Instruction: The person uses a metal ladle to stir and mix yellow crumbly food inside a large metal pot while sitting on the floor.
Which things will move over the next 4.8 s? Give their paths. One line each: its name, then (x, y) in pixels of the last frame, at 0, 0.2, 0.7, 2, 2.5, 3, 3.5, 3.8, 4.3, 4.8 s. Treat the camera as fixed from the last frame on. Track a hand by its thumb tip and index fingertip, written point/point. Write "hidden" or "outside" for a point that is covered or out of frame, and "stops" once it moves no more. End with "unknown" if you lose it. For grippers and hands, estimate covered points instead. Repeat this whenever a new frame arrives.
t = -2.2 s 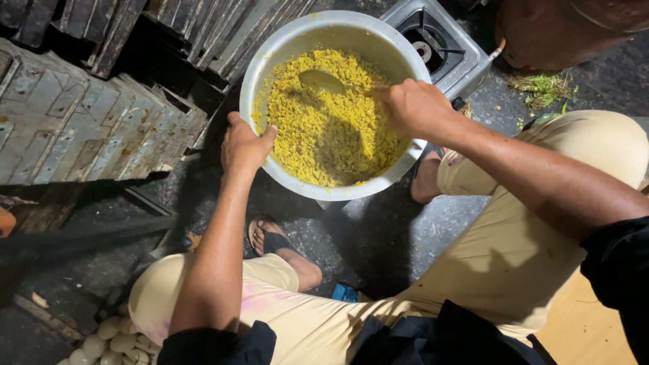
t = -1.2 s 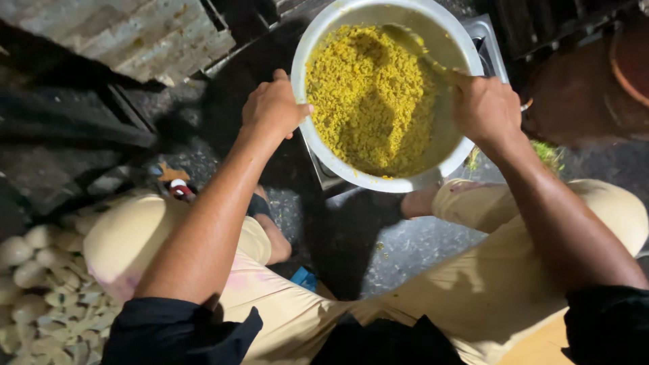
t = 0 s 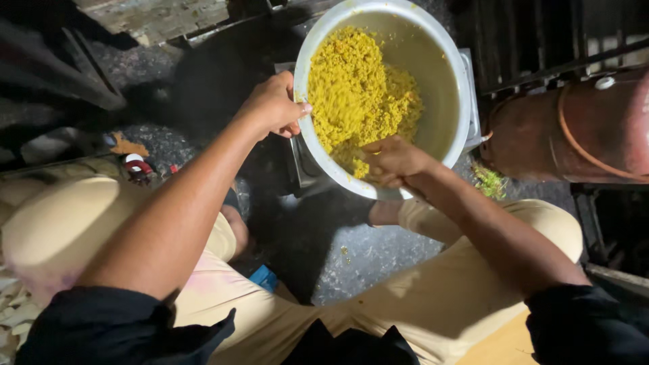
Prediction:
metal ladle: (363, 157) (384, 143) (422, 104) (432, 151) (387, 169) (384, 138) (426, 90) (395, 154) (424, 64) (381, 160)
left hand: (311, 105)/(301, 97) (309, 106)/(301, 96) (307, 114)/(298, 117) (319, 98)/(321, 92) (331, 98)/(329, 95) (329, 97)/(329, 95) (329, 96)/(326, 94) (334, 98)/(333, 96) (334, 73)/(312, 77) (331, 75)/(314, 76)
right hand: (365, 159)/(354, 153) (394, 144)/(380, 137) (448, 139)/(443, 119) (456, 154)/(454, 155) (393, 172)/(402, 180) (391, 135)/(375, 129) (437, 126)/(443, 117) (409, 150)/(413, 160) (442, 91)/(436, 67) (381, 157)/(378, 173)

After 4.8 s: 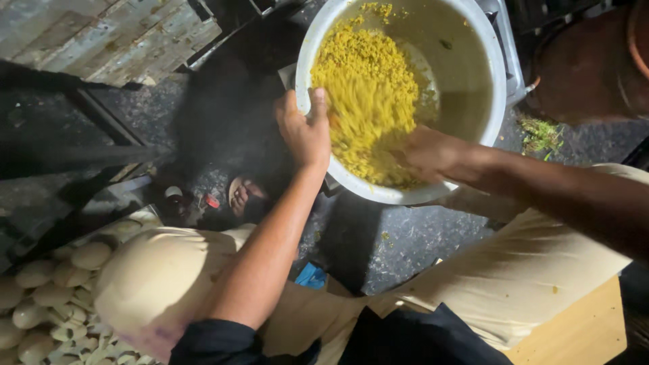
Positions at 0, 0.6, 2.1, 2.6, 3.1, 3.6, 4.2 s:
metal ladle: (398, 152) (423, 83) (396, 134) (451, 95) (468, 94) (463, 100) (482, 88)
left hand: (321, 90)/(305, 93) (322, 90)/(304, 89) (315, 87)/(300, 93) (303, 76)/(287, 84) (325, 59)/(280, 48) (344, 68)/(299, 48) (345, 69)/(302, 49)
right hand: (396, 150)/(398, 165) (435, 100)/(431, 78) (395, 128)/(382, 134) (470, 133)/(464, 118) (482, 136)/(486, 110) (482, 141)/(482, 115) (501, 126)/(491, 108)

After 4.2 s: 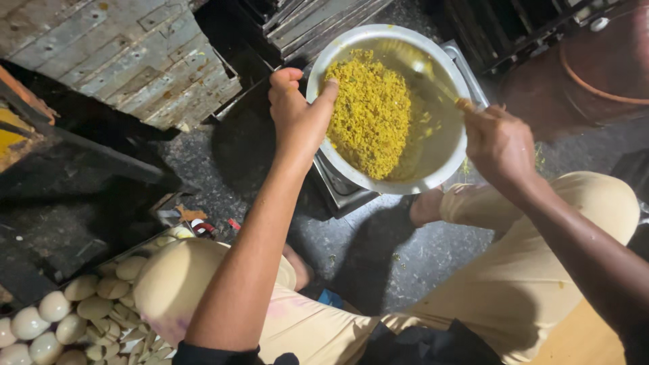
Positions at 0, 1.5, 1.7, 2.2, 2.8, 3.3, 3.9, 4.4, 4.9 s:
metal ladle: (448, 93) (432, 113) (427, 82) (420, 77) (446, 66) (392, 71) (410, 92) (376, 107) (406, 113)
left hand: (333, 84)/(297, 72) (324, 123)/(306, 107) (345, 122)/(332, 107) (408, 162)/(405, 153) (400, 163)/(397, 161) (395, 149)/(391, 144) (333, 139)/(312, 137) (291, 137)/(290, 133) (300, 131)/(294, 128)
right hand: (469, 122)/(459, 109) (449, 140)/(453, 122) (434, 118)/(426, 118) (413, 101)/(403, 96) (474, 46)/(457, 45) (415, 118)/(404, 119) (427, 118)/(423, 103) (404, 134)/(392, 122) (426, 139)/(417, 129)

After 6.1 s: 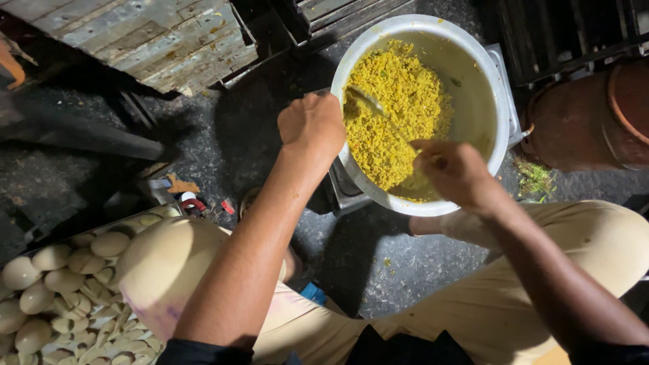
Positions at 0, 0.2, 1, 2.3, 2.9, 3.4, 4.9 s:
metal ladle: (393, 129) (421, 108) (449, 125) (466, 112) (420, 146) (449, 148) (437, 101)
left hand: (328, 118)/(331, 112) (328, 116)/(331, 111) (330, 119)/(331, 111) (341, 119)/(332, 102) (339, 125)/(327, 97) (339, 126)/(325, 91) (342, 149)/(311, 122)
right hand: (421, 164)/(410, 149) (442, 130)/(430, 128) (480, 145)/(470, 145) (499, 147)/(483, 126) (467, 180)/(443, 147) (497, 185)/(475, 167) (461, 135)/(447, 112)

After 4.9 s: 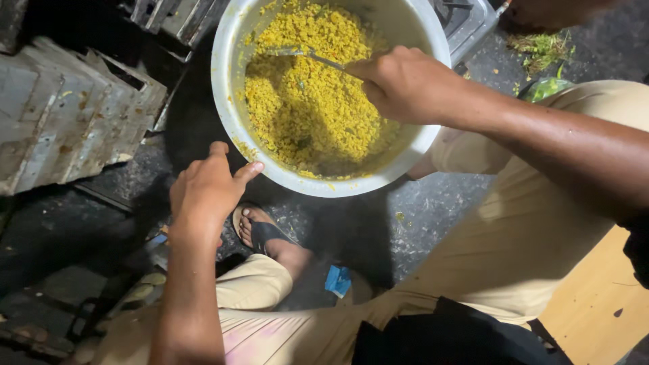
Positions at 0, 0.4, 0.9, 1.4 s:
metal ladle: (327, 62) (326, 61) (332, 50) (330, 64)
left hand: (260, 165)/(222, 152) (240, 174)/(211, 149) (212, 182)/(188, 144) (211, 184)/(184, 142)
right hand: (373, 86)/(347, 67) (364, 94)/(355, 87) (360, 89)/(356, 81) (366, 95)/(359, 92)

